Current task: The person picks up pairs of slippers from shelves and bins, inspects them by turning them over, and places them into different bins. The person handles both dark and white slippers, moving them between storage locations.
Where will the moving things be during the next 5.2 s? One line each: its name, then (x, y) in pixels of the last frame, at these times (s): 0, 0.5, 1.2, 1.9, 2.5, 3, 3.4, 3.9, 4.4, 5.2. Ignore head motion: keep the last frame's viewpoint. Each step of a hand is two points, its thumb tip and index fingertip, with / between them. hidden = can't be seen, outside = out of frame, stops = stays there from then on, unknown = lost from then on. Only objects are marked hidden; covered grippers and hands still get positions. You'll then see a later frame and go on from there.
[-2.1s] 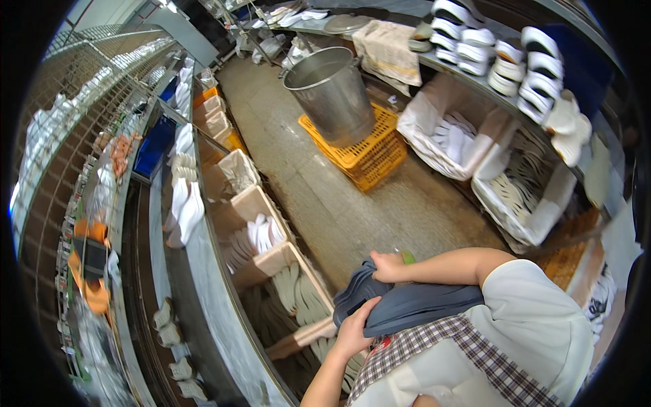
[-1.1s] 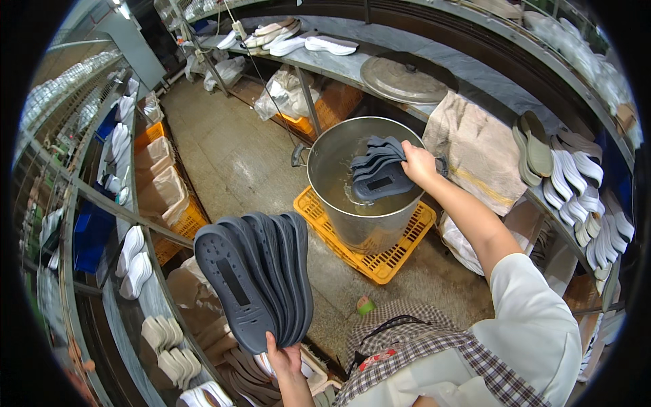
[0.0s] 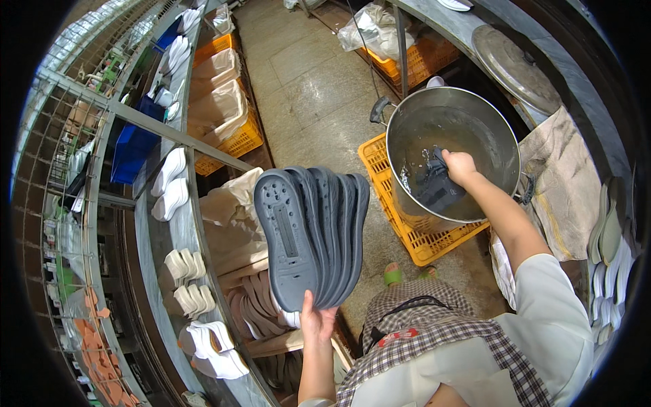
stack of dark gray slipper soles: (308, 236) (325, 201) (398, 108) (459, 139) (453, 144) (445, 143) (447, 147) (460, 107) (436, 91) (534, 370)
stack of dark gray slipper soles: (435, 183) (472, 158) (510, 138) (546, 282) (486, 347) (467, 357) (463, 360) (464, 375) (451, 382) outside
left hand: (306, 291)/(316, 280) (313, 267)/(323, 253) (352, 137)/(356, 133) (422, 126)/(421, 106) (416, 127)/(427, 117) (418, 128)/(428, 121) (418, 127)/(428, 120) (407, 85)/(425, 68) (404, 73)/(398, 60) (529, 351)/(519, 358)
right hand: (450, 163)/(448, 156) (489, 153)/(486, 144) (522, 166)/(523, 161) (539, 330)/(557, 330) (468, 386)/(481, 391) (447, 391)/(460, 398) (443, 391)/(453, 399) (447, 401)/outside outside outside

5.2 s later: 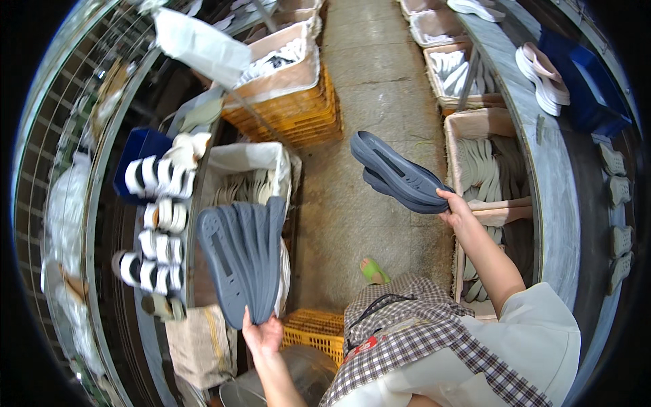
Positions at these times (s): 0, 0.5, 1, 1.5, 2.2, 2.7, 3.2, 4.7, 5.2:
stack of dark gray slipper soles: (242, 259) (306, 87) (320, 14) outside outside outside outside outside outside
stack of dark gray slipper soles: (400, 175) (423, 101) (419, 39) (399, 7) outside outside outside outside outside
left hand: (245, 304)/(256, 299) (293, 119)/(305, 121) (312, 29)/(320, 31) (313, 8)/(319, 10) outside outside outside outside outside
right hand: (437, 188)/(434, 189) (451, 117)/(448, 120) (438, 49)/(437, 53) (411, 10)/(412, 13) outside outside outside outside outside

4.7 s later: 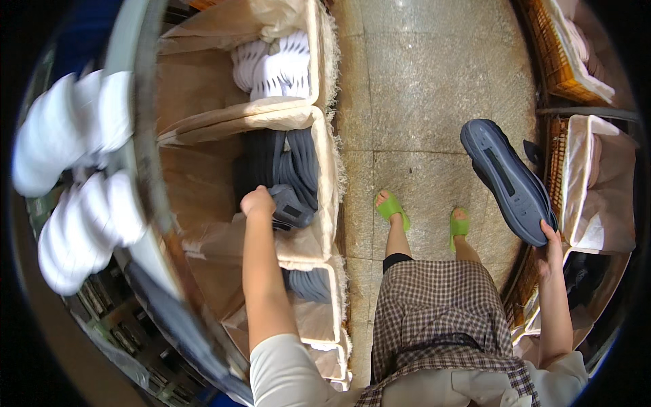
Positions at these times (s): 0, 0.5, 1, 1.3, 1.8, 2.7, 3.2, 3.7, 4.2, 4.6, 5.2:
stack of dark gray slipper soles: (288, 207) (306, 186) (302, 172) (302, 172) (302, 172) hidden hidden hidden hidden hidden hidden
stack of dark gray slipper soles: (508, 181) (442, 174) (415, 151) (320, 176) (243, 213) (292, 172) (276, 193) stops
stack of white slipper soles: (90, 230) (90, 230) (90, 230) (90, 230) (90, 230) (90, 230) (90, 230) (90, 230) (90, 230) (90, 230) (86, 276)
stack of white slipper soles: (71, 127) (71, 127) (71, 127) (71, 127) (71, 127) (71, 127) (71, 127) (71, 127) (71, 127) (71, 127) (77, 204)
left hand: (268, 204)/(262, 196) (298, 170)/(294, 172) (305, 194)/(289, 186) (343, 238)/(351, 229) (269, 237)/(259, 237) (305, 186)/(274, 177) (324, 192)/(298, 184) unknown
right hand: (544, 221)/(542, 215) (486, 207)/(489, 207) (465, 190)/(472, 187) (379, 222)/(401, 197) (303, 241)/(307, 222) (393, 252)/(396, 249) (465, 199)/(467, 196) (537, 202)/(540, 201) (477, 109)/(479, 101) (456, 94)/(458, 88) (41, 200)/(77, 139)

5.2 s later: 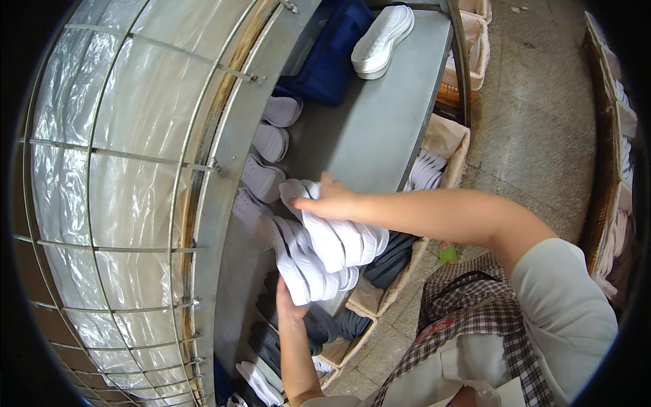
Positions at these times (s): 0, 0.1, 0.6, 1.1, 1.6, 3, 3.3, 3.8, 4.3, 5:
stack of white slipper soles: (310, 265) (309, 265) (393, 260) (461, 209) (365, 152) (402, 153) (402, 153) (402, 153) (402, 153) hidden
stack of white slipper soles: (336, 229) (337, 230) (448, 249) (519, 223) (467, 218) (428, 197) (354, 140) (353, 138) (382, 136) hidden
left hand: (283, 269)/(298, 259) (289, 267)/(304, 257) (392, 282)/(387, 259) (452, 206)/(448, 204) (358, 157)/(344, 143) (391, 185)/(394, 186) (345, 157)/(331, 146) (348, 155)/(332, 146) (392, 168)/(379, 160) (307, 229)/(278, 228)
right hand: (302, 207)/(332, 179) (291, 209)/(322, 189) (452, 230)/(445, 212) (536, 218)/(527, 210) (481, 222)/(475, 217) (462, 179)/(463, 167) (442, 182)/(444, 175) (442, 184)/(445, 183) (443, 189)/(442, 178) (547, 279)/(549, 276)

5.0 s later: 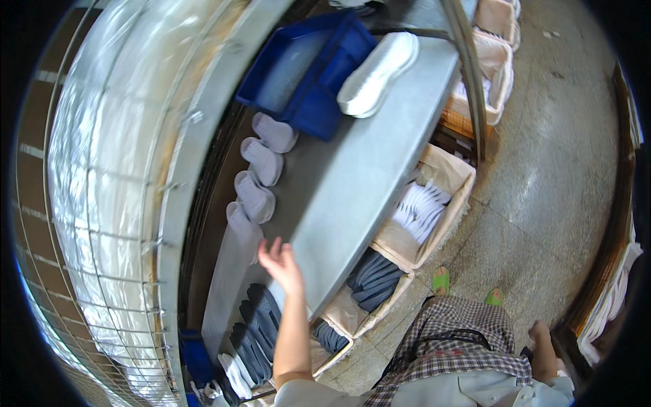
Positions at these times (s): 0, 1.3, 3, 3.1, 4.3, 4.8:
small bunch of white slipper soles: (249, 212) (271, 242) (523, 299) (522, 299) (517, 306) (519, 311)
left hand: (288, 251)/(263, 246) (280, 270)/(285, 262) (474, 286)/(504, 263) (475, 285)/(505, 263) (479, 298)/(493, 253) (482, 303)/(492, 261)
right hand: (532, 332)/(534, 329) (491, 298)/(497, 287) (545, 319)/(544, 268) (546, 316)/(543, 267) (504, 370)/(542, 294) (508, 364)/(537, 297)

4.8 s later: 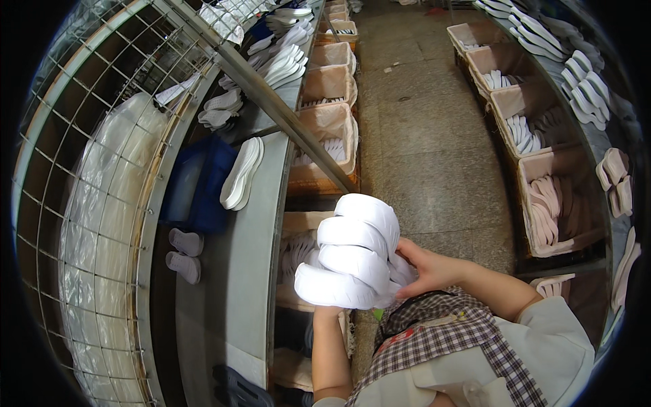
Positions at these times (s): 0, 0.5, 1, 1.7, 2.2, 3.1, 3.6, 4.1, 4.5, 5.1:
small bunch of white slipper soles: (352, 254) (354, 271) (353, 264) (343, 269) (335, 278) (346, 257) (347, 268) (341, 270) (337, 281) (315, 291)
left hand: (341, 271)/(337, 247) (335, 269)/(341, 248) (344, 266)/(358, 252) (337, 267)/(350, 255) (328, 268)/(343, 256) (308, 294)/(336, 273) (327, 283)/(338, 261) (316, 286)/(332, 267) (304, 280)/(328, 260) (299, 301)/(310, 284)
right hand: (400, 297)/(382, 246) (394, 285)/(379, 237) (392, 246)/(374, 244) (395, 288)/(376, 246) (400, 303)/(371, 254) (419, 235)/(383, 223) (410, 257)/(376, 247) (408, 257)/(378, 245) (391, 275)/(365, 255) (355, 293)/(339, 266)

